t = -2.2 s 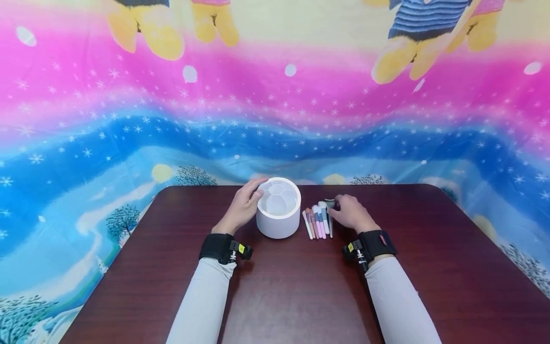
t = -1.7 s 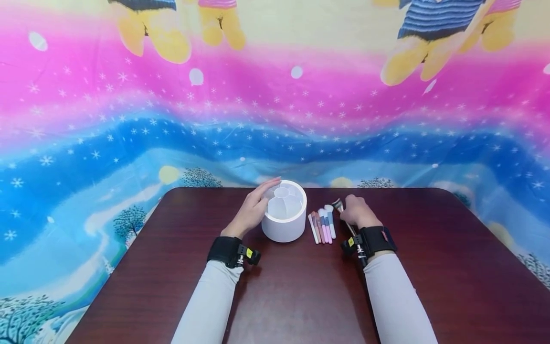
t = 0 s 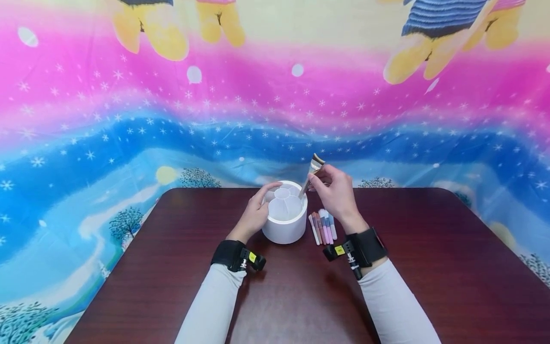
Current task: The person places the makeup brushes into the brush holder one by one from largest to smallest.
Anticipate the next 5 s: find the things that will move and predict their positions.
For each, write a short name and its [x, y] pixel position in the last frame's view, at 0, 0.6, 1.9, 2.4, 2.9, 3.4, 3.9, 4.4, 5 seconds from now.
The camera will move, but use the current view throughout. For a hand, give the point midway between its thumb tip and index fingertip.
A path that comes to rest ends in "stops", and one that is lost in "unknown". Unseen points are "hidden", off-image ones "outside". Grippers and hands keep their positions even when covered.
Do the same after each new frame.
angled makeup brush with metallic handle: [309, 177] [304, 184] [298, 184] stops
white makeup brush with cream bristles: [333, 226] [333, 226] [333, 226] [333, 226] [333, 226] [332, 222] [340, 221] [342, 199] [329, 182]
right hand: [313, 175] [305, 186] [343, 183] [342, 212] [340, 221] [338, 221] [343, 216] [345, 200] [331, 179]

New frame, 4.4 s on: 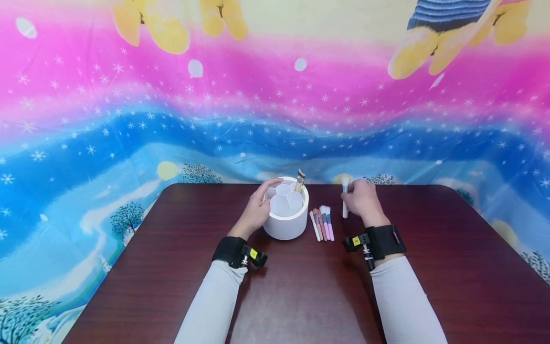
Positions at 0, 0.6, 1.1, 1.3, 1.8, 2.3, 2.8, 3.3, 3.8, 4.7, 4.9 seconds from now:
white makeup brush with cream bristles: [345, 196] [332, 179] [319, 178] [317, 177] [313, 178] [311, 178] [308, 182] [300, 188] stops
right hand: [347, 197] [333, 176] [321, 178] [319, 177] [316, 179] [314, 179] [310, 186] [313, 185] [324, 182] [332, 194] [334, 201]

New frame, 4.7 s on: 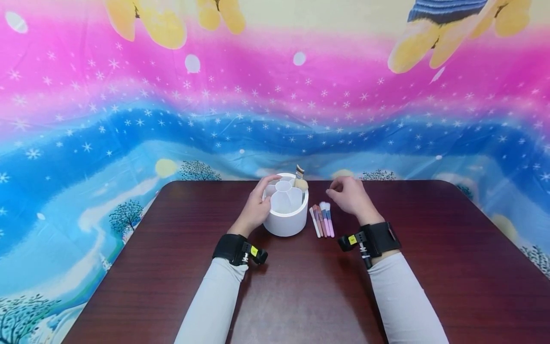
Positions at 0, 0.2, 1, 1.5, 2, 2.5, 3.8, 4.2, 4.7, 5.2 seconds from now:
pink makeup brush with fluffy pink-tipped bristles: [328, 220] [328, 220] [329, 220] [334, 218] [330, 182] [322, 175] [304, 187] stops
right hand: [332, 190] [334, 198] [335, 215] [339, 214] [330, 175] [323, 169] [308, 185] [307, 188] [316, 182] [327, 190]

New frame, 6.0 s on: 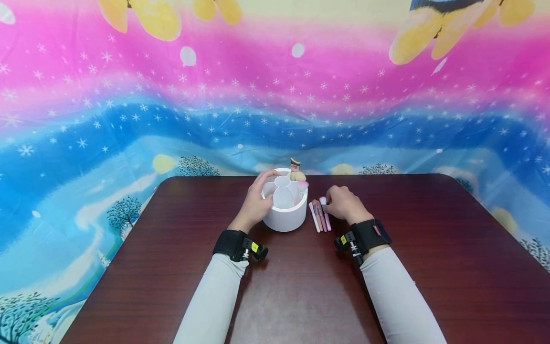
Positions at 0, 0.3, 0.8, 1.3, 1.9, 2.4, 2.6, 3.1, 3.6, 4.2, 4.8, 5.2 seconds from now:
slim pink makeup brush with lilac-tipped bristles: [326, 214] [330, 212] [334, 199] [333, 181] [324, 175] [314, 175] [311, 176] [308, 179] [308, 180] [304, 186] [297, 195] [297, 195]
right hand: [329, 208] [331, 209] [335, 196] [333, 174] [325, 169] [316, 170] [313, 171] [311, 174] [311, 176] [309, 182] [308, 181] [316, 177]

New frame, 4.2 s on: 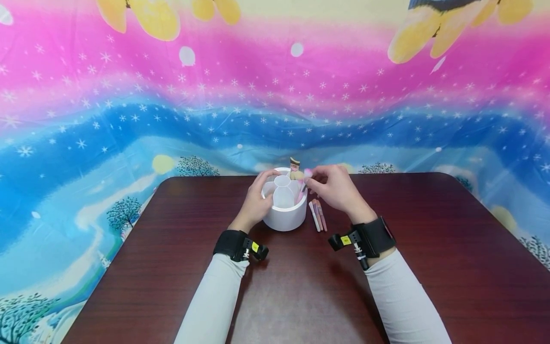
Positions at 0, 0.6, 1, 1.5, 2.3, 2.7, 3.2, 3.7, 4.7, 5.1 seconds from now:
rose makeup brush with reddish-brown bristles: [321, 214] [321, 214] [321, 214] [321, 214] [321, 214] [321, 214] [328, 213] [330, 199] [320, 178] [316, 175]
right hand: [308, 181] [308, 180] [316, 177] [324, 189] [324, 206] [323, 209] [331, 212] [331, 197] [322, 175] [318, 173]

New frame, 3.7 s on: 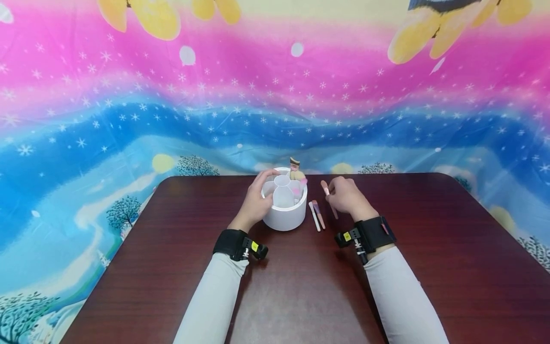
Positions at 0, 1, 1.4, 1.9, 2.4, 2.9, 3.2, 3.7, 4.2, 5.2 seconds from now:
rose makeup brush with reddish-brown bristles: [330, 199] [320, 177] [316, 175] [303, 178] [293, 184] [293, 187] [292, 200] stops
right hand: [331, 197] [321, 174] [317, 173] [305, 178] [296, 184] [294, 188] [294, 188] [304, 180] [322, 181] [320, 202]

